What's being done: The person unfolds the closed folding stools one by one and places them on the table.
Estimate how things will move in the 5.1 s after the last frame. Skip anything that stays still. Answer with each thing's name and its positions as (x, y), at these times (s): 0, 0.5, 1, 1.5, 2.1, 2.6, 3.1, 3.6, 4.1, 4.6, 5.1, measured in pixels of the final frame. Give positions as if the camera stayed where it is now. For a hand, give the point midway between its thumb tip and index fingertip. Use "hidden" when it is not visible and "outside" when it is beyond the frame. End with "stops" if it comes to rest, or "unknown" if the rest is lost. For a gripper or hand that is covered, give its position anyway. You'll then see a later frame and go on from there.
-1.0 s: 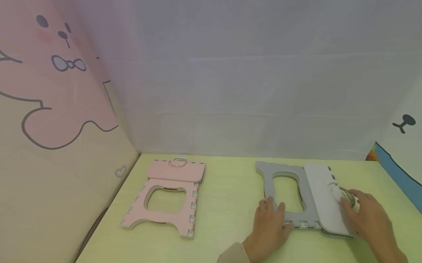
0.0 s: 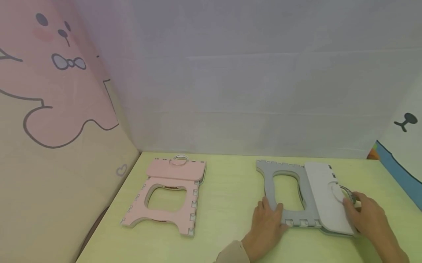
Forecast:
gray and white folding stool: (304, 197) (305, 196) (304, 197) (305, 195) (307, 193) (308, 192) (310, 190) (311, 188) (314, 187) (316, 183) (316, 182)
right hand: (350, 197) (351, 194) (351, 196) (352, 193) (358, 190) (360, 187) (364, 184) (366, 182) (369, 177) (369, 171) (367, 166)

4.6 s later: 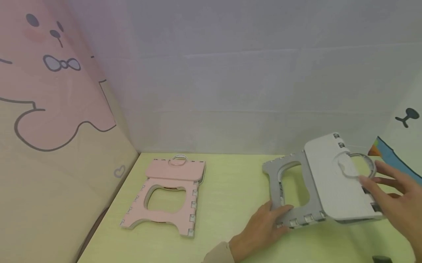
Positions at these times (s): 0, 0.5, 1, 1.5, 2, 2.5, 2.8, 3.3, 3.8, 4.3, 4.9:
gray and white folding stool: (316, 183) (317, 181) (317, 179) (314, 176) (310, 174) (308, 173) (305, 172) (301, 172) stops
right hand: (371, 169) (369, 164) (363, 161) (355, 157) (339, 159) (329, 163) (324, 167) (317, 168) (313, 169) (321, 170) (323, 179)

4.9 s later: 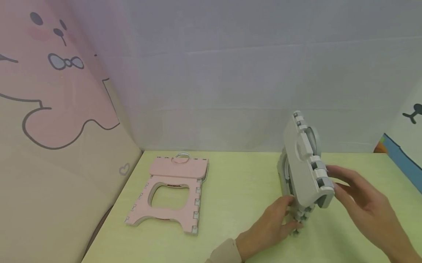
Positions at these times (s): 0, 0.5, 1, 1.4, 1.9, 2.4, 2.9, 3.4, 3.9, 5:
right hand: (328, 177) (324, 183) (318, 192) (314, 195) (309, 200) (307, 203) (307, 204) (304, 205) stops

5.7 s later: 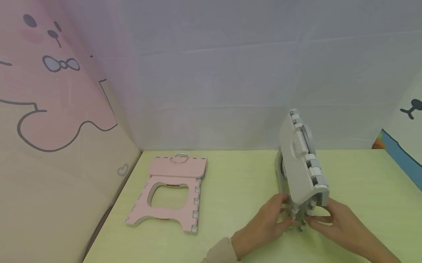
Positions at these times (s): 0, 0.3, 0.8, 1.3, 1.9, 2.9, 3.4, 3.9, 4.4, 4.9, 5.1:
left hand: (294, 210) (293, 210) (290, 210) (287, 210) (284, 209) (280, 209) (279, 208) (278, 208) stops
right hand: (303, 205) (305, 205) (307, 205) (309, 205) (310, 204) (314, 205) (316, 205) (318, 205) (319, 205) stops

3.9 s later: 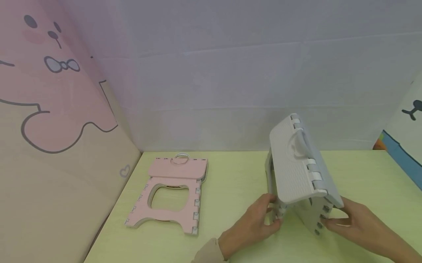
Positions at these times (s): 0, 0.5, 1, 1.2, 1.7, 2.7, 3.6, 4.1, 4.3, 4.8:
right hand: (319, 207) (321, 206) (322, 207) (323, 206) (324, 207) (327, 205) stops

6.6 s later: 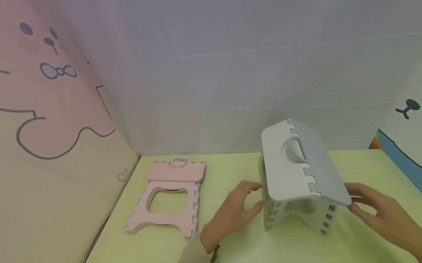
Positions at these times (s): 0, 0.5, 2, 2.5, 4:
left hand: (262, 195) (257, 188) (273, 189) (278, 188) (288, 194)
right hand: (339, 197) (344, 187) (340, 177) (336, 178) (329, 191)

